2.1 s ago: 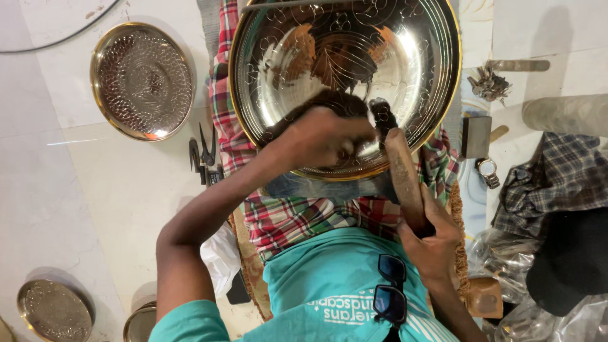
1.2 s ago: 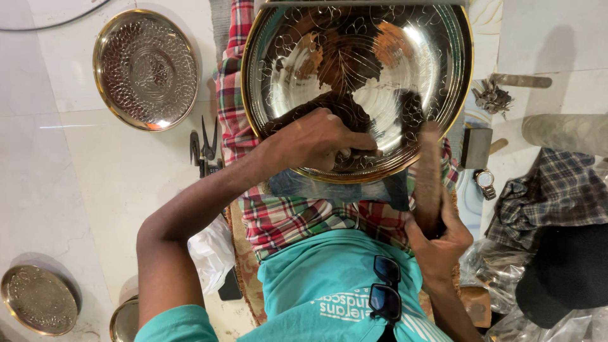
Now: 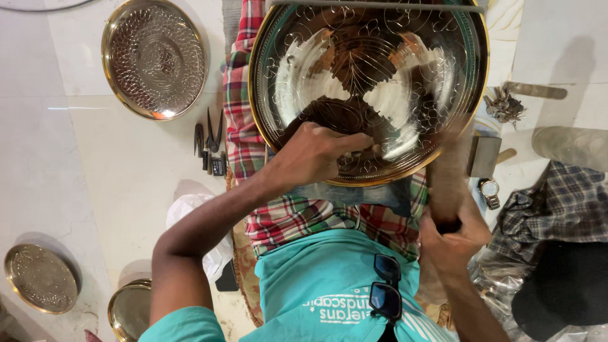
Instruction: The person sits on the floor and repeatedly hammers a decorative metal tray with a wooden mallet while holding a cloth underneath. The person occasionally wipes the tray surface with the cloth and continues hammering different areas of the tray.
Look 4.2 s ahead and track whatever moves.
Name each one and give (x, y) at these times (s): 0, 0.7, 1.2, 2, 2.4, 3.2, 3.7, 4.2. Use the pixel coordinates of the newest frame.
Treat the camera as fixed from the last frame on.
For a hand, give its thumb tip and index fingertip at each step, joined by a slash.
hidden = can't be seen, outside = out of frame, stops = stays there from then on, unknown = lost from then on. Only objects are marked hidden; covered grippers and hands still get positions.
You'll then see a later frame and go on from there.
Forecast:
wooden mallet stick: (447, 181) (419, 146) (371, 118) (363, 124) (380, 129) (419, 131) (447, 170) (418, 185)
small metal engraving chisel: (367, 152) (328, 159) (326, 147) (328, 150) (337, 146) (357, 137) (374, 138) (384, 149)
left hand: (331, 155)/(369, 145) (325, 163)/(333, 142) (329, 165)/(324, 142) (325, 157)/(322, 146) (329, 164)/(326, 144) (346, 142)/(360, 119) (347, 143)/(382, 130) (359, 137)/(396, 146)
right hand: (425, 208)/(449, 174) (437, 163)/(403, 125) (400, 153)/(352, 112) (379, 145)/(331, 114) (361, 156)/(314, 120) (406, 185)/(435, 140) (417, 204)/(454, 171) (408, 211)/(431, 204)

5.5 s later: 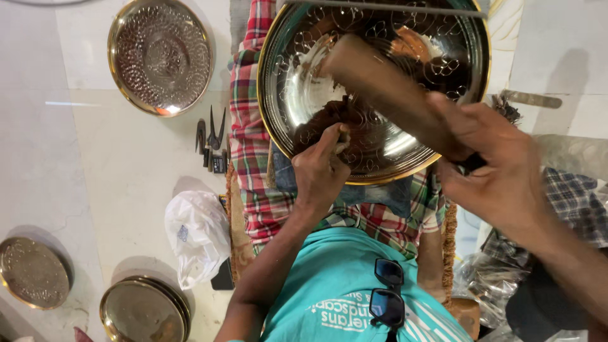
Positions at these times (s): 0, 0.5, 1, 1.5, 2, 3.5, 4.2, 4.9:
wooden mallet stick: (409, 105) (393, 114) (399, 136) (453, 153) (543, 113) (431, 240) (435, 257) (435, 257)
small metal engraving chisel: (343, 135) (347, 136) (357, 142) (366, 147) (281, 115) (225, 131) (229, 141) (259, 137)
left hand: (333, 155)/(339, 122) (336, 154)/(348, 126) (341, 157)/(363, 130) (341, 155)/(377, 137) (294, 112)/(290, 108) (239, 124)/(240, 122) (233, 130)/(236, 138) (269, 124)/(268, 134)
right hand: (440, 162)/(422, 109) (415, 167)/(414, 111) (419, 167)/(418, 132) (425, 192)/(442, 156) (477, 129)/(495, 122) (415, 244)/(426, 267) (504, 141)/(517, 155) (510, 145)/(514, 152)

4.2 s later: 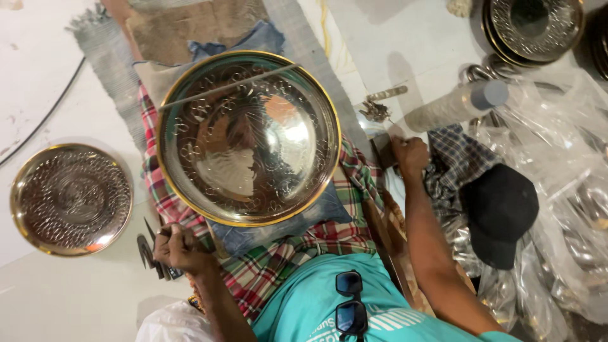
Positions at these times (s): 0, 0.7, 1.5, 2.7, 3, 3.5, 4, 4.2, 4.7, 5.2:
small metal engraving chisel: (171, 237) (199, 220) (201, 216) (208, 201) stops
flat brass strip: hidden hidden (343, 121) (327, 116) (331, 122) (386, 116) (346, 139) (311, 164) (311, 145) (296, 132)
left hand: (171, 225)/(177, 231) (202, 204)/(206, 213) (202, 201)/(205, 200) (210, 190)/(208, 189) (208, 190)/(209, 192) (210, 189)/(209, 191) (210, 190)/(208, 190) (211, 188)/(210, 193) (208, 186)/(205, 187) (211, 186)/(211, 190)
right hand: (391, 130)/(406, 136) (397, 131)/(403, 135) (338, 123)/(353, 83) (317, 116)/(323, 89) (322, 123)/(333, 101) (365, 125)/(401, 100) (331, 141)/(349, 114) (306, 165)/(311, 124) (302, 147)/(311, 117) (284, 144)/(292, 111)

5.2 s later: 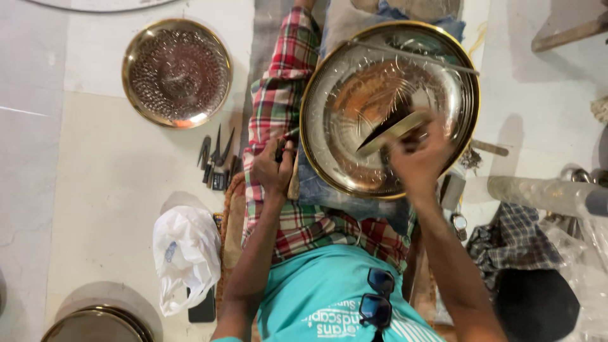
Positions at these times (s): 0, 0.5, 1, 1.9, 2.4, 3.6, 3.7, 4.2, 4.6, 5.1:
flat brass strip: (394, 133) (386, 125) (377, 108) (373, 114) (372, 92) (341, 71) (358, 45) (343, 128) (327, 182) (317, 141)
right hand: (381, 138)/(408, 113) (375, 130)/(402, 102) (360, 115)/(392, 86) (365, 119)/(381, 81) (358, 106)/(376, 66) (322, 81)/(332, 72) (330, 64)/(345, 54) (348, 127)/(344, 98) (326, 192)/(320, 183) (320, 151)/(307, 145)

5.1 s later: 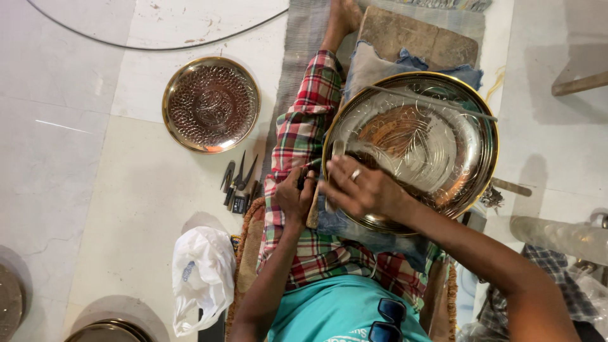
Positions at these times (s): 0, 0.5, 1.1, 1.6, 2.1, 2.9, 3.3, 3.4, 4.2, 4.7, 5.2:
small metal engraving chisel: (306, 171) (305, 172) (304, 172) (303, 173) (303, 173) (303, 174) (301, 174) (302, 175) (298, 174) (294, 175) (284, 169)
flat brass strip: (336, 171) (338, 165) (348, 174) (355, 156) (375, 132) (417, 124) (395, 138) (445, 121) (414, 157) (437, 185) (416, 229)
left hand: (312, 168)/(307, 175) (310, 168)/(307, 170) (310, 170)/(306, 170) (309, 170)/(306, 174) (308, 172)/(305, 175) (308, 172)/(304, 176) (308, 171)/(304, 173) (308, 172)/(304, 173) (305, 170)/(303, 168) (301, 169)/(298, 165) (288, 167)/(294, 161)
right hand: (338, 181)/(326, 174) (345, 159)/(330, 156) (336, 183)/(340, 170) (339, 167)/(343, 155) (351, 140)/(355, 125) (378, 137)/(388, 116) (375, 149)/(381, 123) (397, 137)/(420, 113) (392, 164)/(395, 136) (412, 196)/(414, 160) (392, 221)/(395, 196)

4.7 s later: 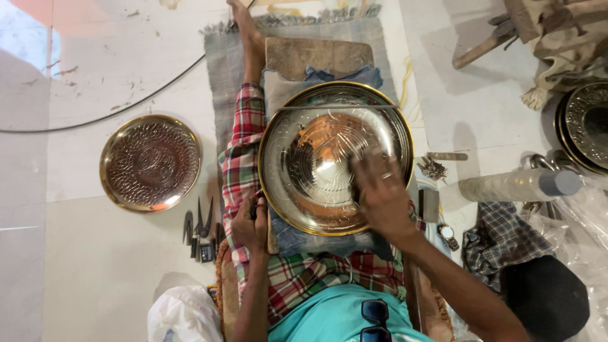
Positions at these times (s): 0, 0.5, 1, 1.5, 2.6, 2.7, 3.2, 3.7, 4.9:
wooden mallet stick: (421, 299) (421, 299) (421, 299) (421, 299) (433, 226) (429, 229) (410, 226) (417, 245) (406, 213)
small metal engraving chisel: (255, 203) (243, 201) (256, 204) (322, 186) (370, 206) (371, 209) (364, 221) (361, 225) (356, 195)
flat brass strip: (376, 176) (369, 222) (410, 233) (438, 241) (454, 262) stops
left hand: (259, 196)/(257, 193) (246, 198)/(251, 191) (261, 209)/(262, 190) (332, 187)/(331, 174) (357, 200)/(379, 209) (355, 202)/(375, 210) (360, 226)/(381, 227) (359, 220)/(379, 228) (334, 195)/(367, 194)
right hand: (367, 190)/(357, 158) (356, 219)/(350, 196) (437, 181)/(430, 157) (430, 253)/(431, 247) (406, 230)/(416, 218) (404, 226)/(412, 222) (389, 203)/(405, 204) (408, 206)/(412, 218) (400, 233)/(402, 219)

